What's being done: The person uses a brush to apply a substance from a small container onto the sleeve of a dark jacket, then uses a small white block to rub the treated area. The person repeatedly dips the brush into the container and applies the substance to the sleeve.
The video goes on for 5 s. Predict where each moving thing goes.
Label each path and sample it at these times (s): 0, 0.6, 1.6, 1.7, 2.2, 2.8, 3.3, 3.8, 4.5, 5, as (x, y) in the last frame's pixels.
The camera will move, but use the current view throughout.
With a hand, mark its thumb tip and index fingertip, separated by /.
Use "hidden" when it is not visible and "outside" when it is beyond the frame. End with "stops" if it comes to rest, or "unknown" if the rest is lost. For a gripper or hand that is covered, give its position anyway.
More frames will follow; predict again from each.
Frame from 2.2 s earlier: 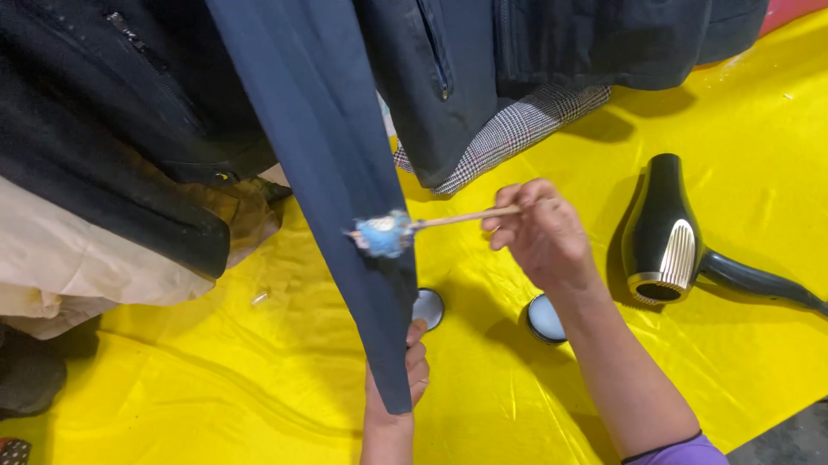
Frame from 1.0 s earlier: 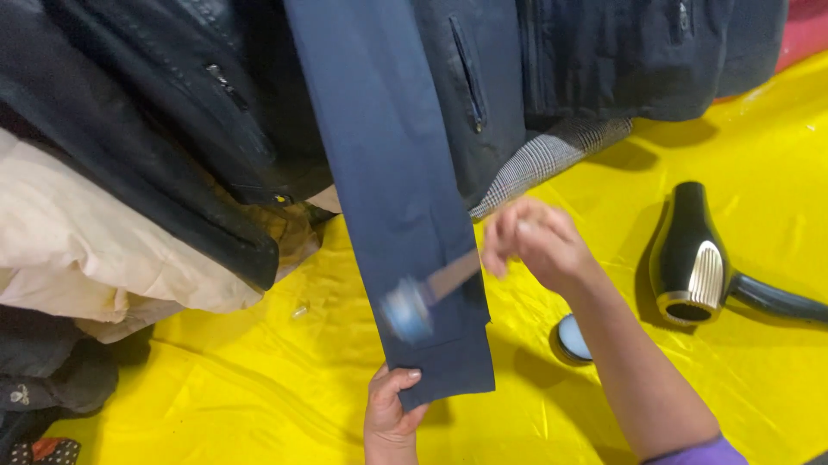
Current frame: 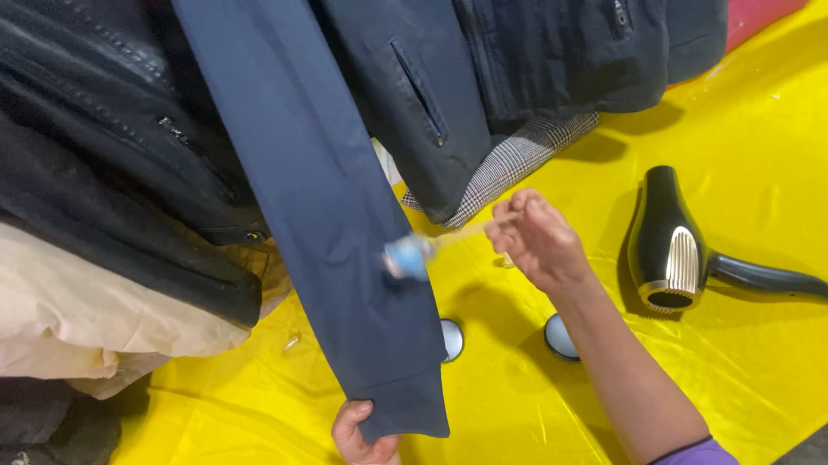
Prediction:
wooden stick brush with cloth tip: (446, 239) (447, 323) (455, 336) (484, 352) (412, 300) (474, 362) (516, 390) stops
small white spray bottle: (506, 258) (506, 258) (506, 258) (506, 258) (506, 258) (506, 258) (506, 258) (500, 242) (444, 245) (467, 223)
navy blue jacket sleeve: (323, 213) (320, 211) (318, 222) (324, 222) (358, 234) (349, 243) (348, 245) (367, 190) (388, 173) (385, 180)
left hand: (361, 400)/(374, 371) (361, 405)/(365, 403) (354, 396)/(356, 350) (353, 390)/(360, 352) (388, 404)/(395, 358) (381, 404)/(380, 359) (374, 385)/(359, 343) (418, 333)/(410, 309) (446, 313)/(444, 289) (449, 319)/(446, 297)
right hand: (525, 204)/(512, 211) (495, 248)/(483, 263) (500, 258)/(492, 279) (502, 274)/(499, 292) (497, 269)/(481, 277) (508, 295)/(496, 313) (521, 287)/(511, 276) (502, 237)/(502, 242) (450, 259)/(441, 233) (469, 239)/(462, 210)

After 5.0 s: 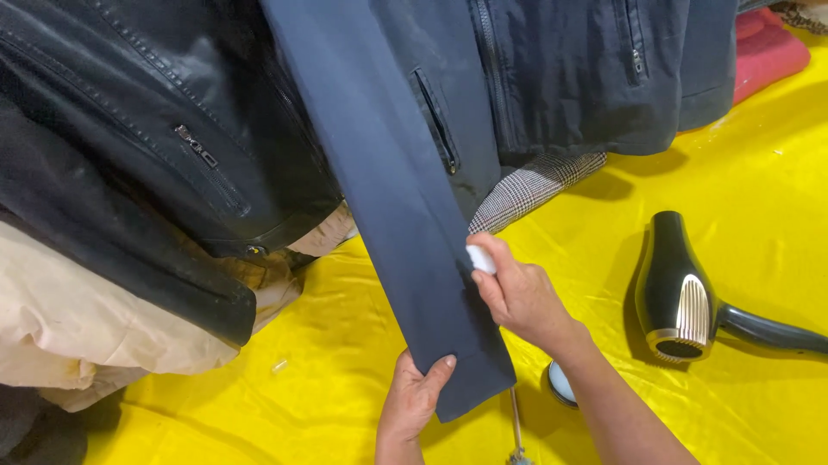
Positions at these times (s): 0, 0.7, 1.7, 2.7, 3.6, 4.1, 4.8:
small white spray bottle: (483, 261) (465, 298) (426, 396) (455, 327) (456, 295) (486, 273) (494, 255)
navy blue jacket sleeve: (395, 207) (385, 212) (400, 240) (392, 225) (408, 230) (397, 214) (382, 214)
left hand: (450, 356)/(448, 331) (394, 340)/(400, 327) (378, 339)/(406, 322) (420, 356)/(419, 327) (455, 372)/(455, 340) (461, 376)/(458, 350) (454, 375)/(428, 345)
right hand: (478, 275)/(473, 244) (463, 311)/(453, 295) (442, 411)/(418, 390) (456, 341)/(441, 307) (447, 305)/(436, 283) (464, 287)/(459, 258) (475, 268)/(468, 241)

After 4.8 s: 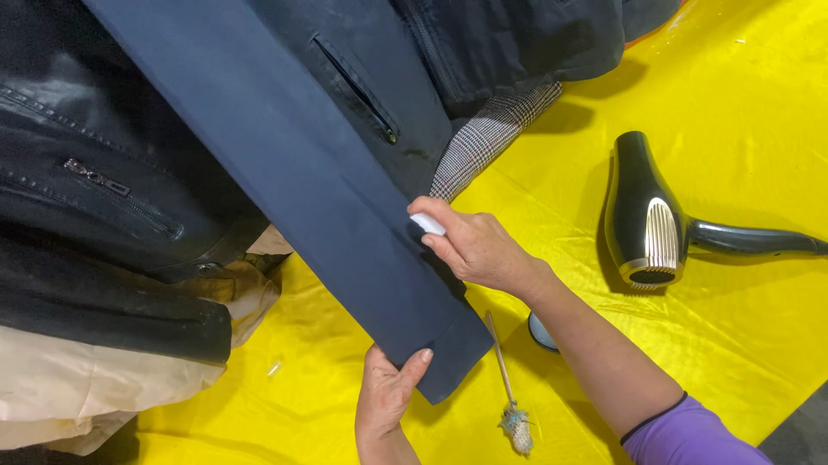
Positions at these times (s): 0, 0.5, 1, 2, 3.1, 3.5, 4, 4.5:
small white spray bottle: (430, 226) (424, 231) (410, 275) (414, 330) (393, 385) (459, 335) (394, 355) (389, 288)
navy blue jacket sleeve: (323, 200) (311, 199) (300, 210) (330, 240) (352, 224) (339, 240) (337, 228) (341, 199)
left hand: (427, 347)/(403, 320) (391, 341)/(384, 314) (357, 342)/(352, 319) (336, 327)/(348, 313) (368, 316)/(382, 314) (349, 317)/(366, 298) (340, 320)/(366, 297) (397, 322)/(405, 294)
right hand: (425, 239)/(413, 212) (417, 244)/(406, 223) (416, 287)/(396, 273) (422, 333)/(388, 331) (401, 389)/(371, 377) (465, 331)/(427, 308) (398, 358)/(364, 346) (393, 296)/(371, 279)

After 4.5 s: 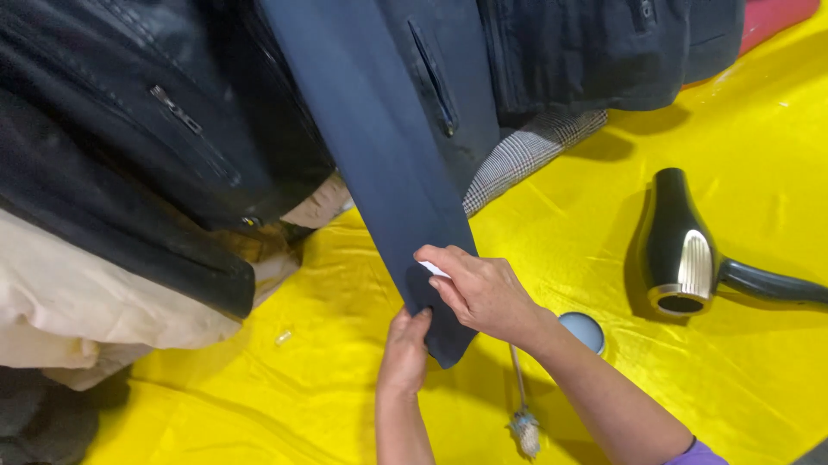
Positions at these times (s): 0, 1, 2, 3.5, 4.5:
small white spray bottle: (436, 270) (456, 204) (471, 200) (468, 278) (464, 276)
navy blue jacket sleeve: (395, 181) (371, 148) (364, 171) (391, 171) (401, 183)
left hand: (429, 308)/(437, 284) (427, 309)/(425, 299) (403, 325)/(407, 298) (445, 321)/(434, 292) (444, 340)/(444, 294)
right hand: (438, 279)/(420, 258) (452, 213)/(448, 187) (480, 201)/(466, 190) (469, 293)/(456, 263) (468, 287)/(452, 262)

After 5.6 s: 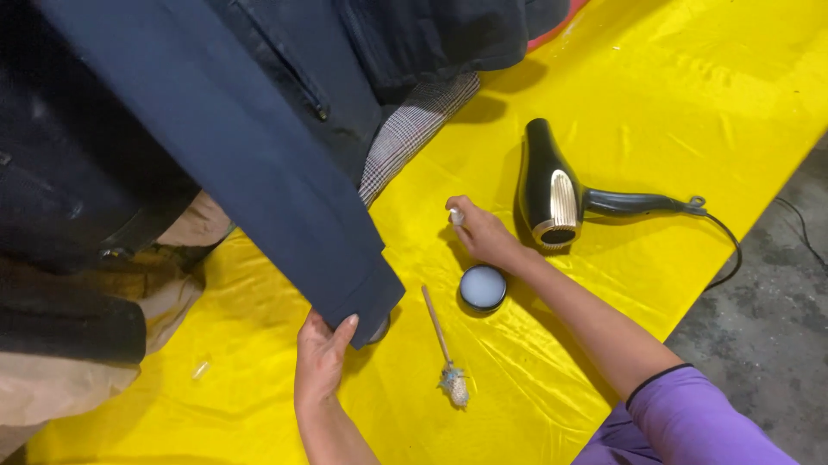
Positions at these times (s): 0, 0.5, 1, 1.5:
navy blue jacket sleeve: (265, 174) (240, 189) (233, 200) (220, 193)
left hand: (356, 312)/(337, 283) (324, 340)/(309, 329) (304, 346)/(297, 332) (305, 347)/(299, 339)
right hand: (452, 228)/(447, 210) (450, 230)/(444, 193) (588, 214)/(576, 176) (583, 217)/(599, 205)

